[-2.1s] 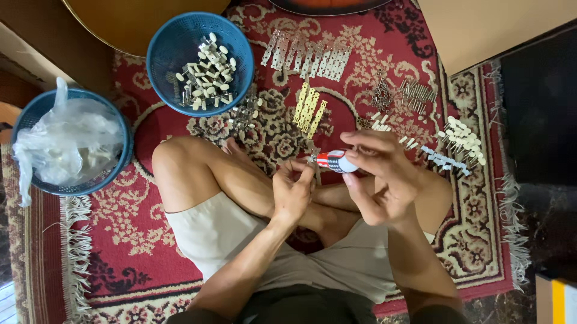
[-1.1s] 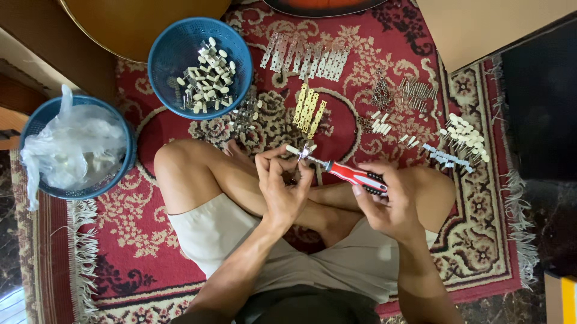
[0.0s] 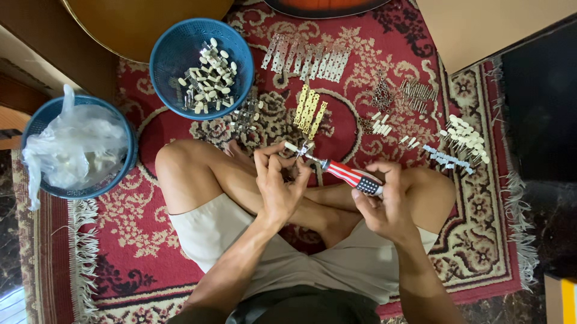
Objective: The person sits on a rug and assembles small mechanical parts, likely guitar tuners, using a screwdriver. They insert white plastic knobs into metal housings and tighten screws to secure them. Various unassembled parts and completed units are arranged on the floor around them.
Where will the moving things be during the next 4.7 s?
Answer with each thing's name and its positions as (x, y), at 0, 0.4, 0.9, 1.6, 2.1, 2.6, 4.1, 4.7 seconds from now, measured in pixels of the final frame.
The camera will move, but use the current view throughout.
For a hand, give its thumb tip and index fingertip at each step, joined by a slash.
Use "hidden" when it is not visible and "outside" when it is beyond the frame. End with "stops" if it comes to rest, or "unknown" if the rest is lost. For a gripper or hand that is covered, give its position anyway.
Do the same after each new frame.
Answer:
left hand: (297, 159)/(290, 166) (297, 160)/(290, 167) (298, 160)/(292, 166) (303, 162)/(296, 168) (302, 163)/(296, 169) (303, 164)/(296, 169) (302, 164)/(296, 169) (290, 153)/(292, 143)
right hand: (355, 196)/(366, 174) (356, 191)/(360, 171) (346, 194)/(360, 172) (334, 184)/(339, 173) (333, 179)/(339, 171) (339, 184)/(348, 172) (329, 184)/(340, 176) (330, 182)/(330, 169)

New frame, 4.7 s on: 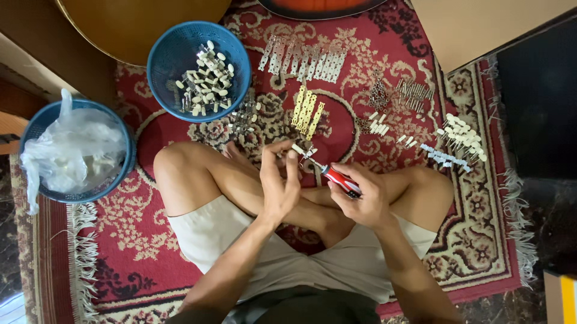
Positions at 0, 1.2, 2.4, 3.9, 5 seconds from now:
stars-and-stripes screwdriver: (335, 176) (332, 174) (337, 176) (335, 164) (354, 167)
silver tuner plate assembly: (305, 157) (298, 157) (307, 155) (284, 142) (295, 131)
left hand: (288, 153)/(290, 143) (280, 146)/(299, 153) (312, 167)/(308, 161) (279, 155)/(293, 152) (294, 142)/(298, 143)
right hand: (329, 181)/(328, 168) (327, 176)/(318, 167) (333, 183)/(320, 169) (328, 167)/(329, 156) (446, 128)/(447, 127)

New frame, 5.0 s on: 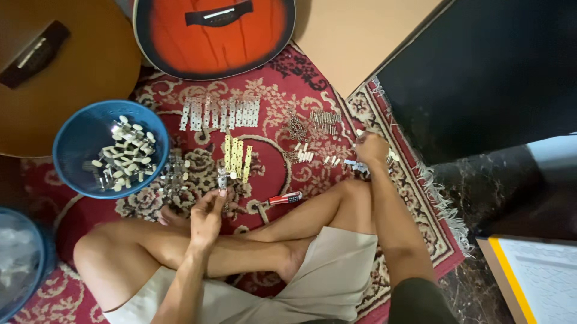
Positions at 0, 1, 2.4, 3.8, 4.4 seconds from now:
silver tuner plate assembly: (223, 181) (220, 187) (237, 193) stops
tuning key with white knob: (360, 133) (346, 145) (240, 193) (242, 202) (239, 202)
left hand: (224, 191)/(229, 191) (221, 191)/(221, 187) (237, 197)/(241, 193) (234, 206)/(239, 202) (232, 207)/(242, 202)
right hand: (359, 142)/(359, 142) (341, 148)/(345, 140) (237, 197)/(236, 193) (240, 204)/(242, 202) (235, 206)/(237, 202)

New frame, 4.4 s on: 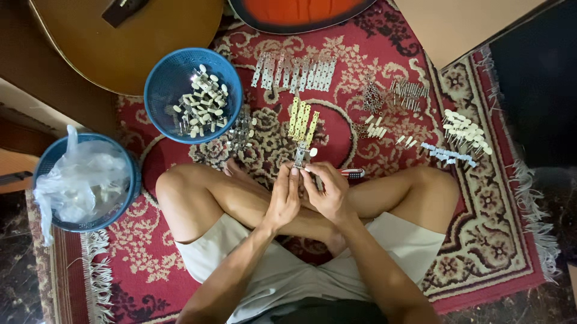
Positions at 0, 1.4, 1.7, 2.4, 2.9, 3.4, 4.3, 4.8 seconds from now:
silver tuner plate assembly: (300, 157) (305, 167) (314, 175) (322, 184) (329, 188) (314, 176) stops
tuning key with white knob: (305, 167) (310, 179) (321, 190) (330, 199) (333, 202) (324, 193) stops
left hand: (296, 171)/(306, 168) (298, 181)/(307, 176) (304, 196)/(318, 190) (320, 204)/(325, 196) (322, 214)/(317, 216) (311, 200)/(316, 200) (309, 195)/(320, 197) (308, 197)/(321, 199)
right hand: (300, 171)/(303, 168) (306, 181)/(312, 175) (318, 191)/(326, 185) (325, 198)/(331, 193) (332, 208)/(335, 195) (322, 199)/(326, 189) (323, 199)/(330, 189) (324, 201)/(330, 191)

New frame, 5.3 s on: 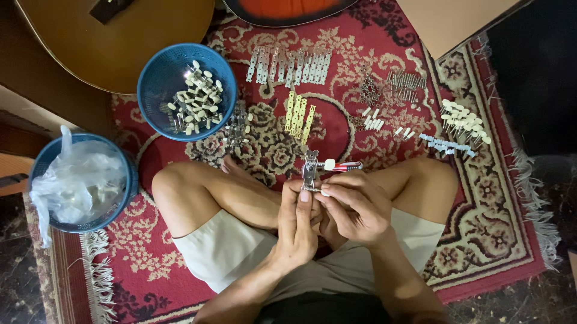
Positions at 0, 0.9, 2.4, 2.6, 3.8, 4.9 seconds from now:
silver tuner plate assembly: (310, 170) (310, 172) (314, 169) (314, 169) (293, 165) (287, 160)
left hand: (303, 196)/(316, 193) (305, 197)/(316, 195) (302, 193)/(313, 187) (303, 192)/(313, 186) (284, 182)/(288, 192) (283, 173)/(284, 180)
right hand: (320, 195)/(324, 187) (320, 195)/(323, 186) (323, 188)/(326, 182) (323, 185)/(326, 182) (420, 123)/(419, 123) (442, 109)/(444, 108)

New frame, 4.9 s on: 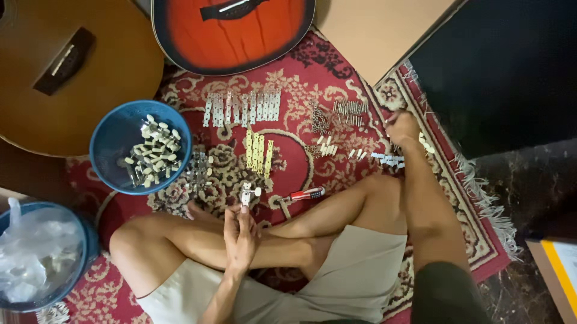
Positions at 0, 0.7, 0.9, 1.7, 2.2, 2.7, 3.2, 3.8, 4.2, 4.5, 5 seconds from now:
silver tuner plate assembly: (246, 195) (264, 208) (262, 211) (266, 210) (273, 212) (276, 220) (280, 214) (266, 212) (247, 207) (231, 201) (232, 204)
tuning key with white knob: hidden (274, 230) (273, 229) (275, 229) (281, 230) (277, 238) (278, 233) (277, 226) (256, 221) (240, 216) (241, 216)
left hand: (244, 209)/(245, 216) (263, 232)/(268, 228) (261, 238)/(268, 229) (259, 237)/(266, 233) (266, 240)/(267, 241) (268, 252)/(276, 240) (268, 246)/(277, 239) (264, 236)/(270, 231) (241, 231)/(248, 224) (226, 221)/(234, 218) (228, 219)/(233, 221)
right hand: (386, 126)/(388, 125) (283, 232)/(280, 227) (279, 232)/(278, 226) (273, 231)/(275, 220) (279, 234)/(282, 223) (278, 244)/(278, 226) (277, 240)/(279, 227) (289, 230)/(293, 218) (320, 177)/(325, 177) (332, 156)/(330, 151) (365, 131)/(362, 123)

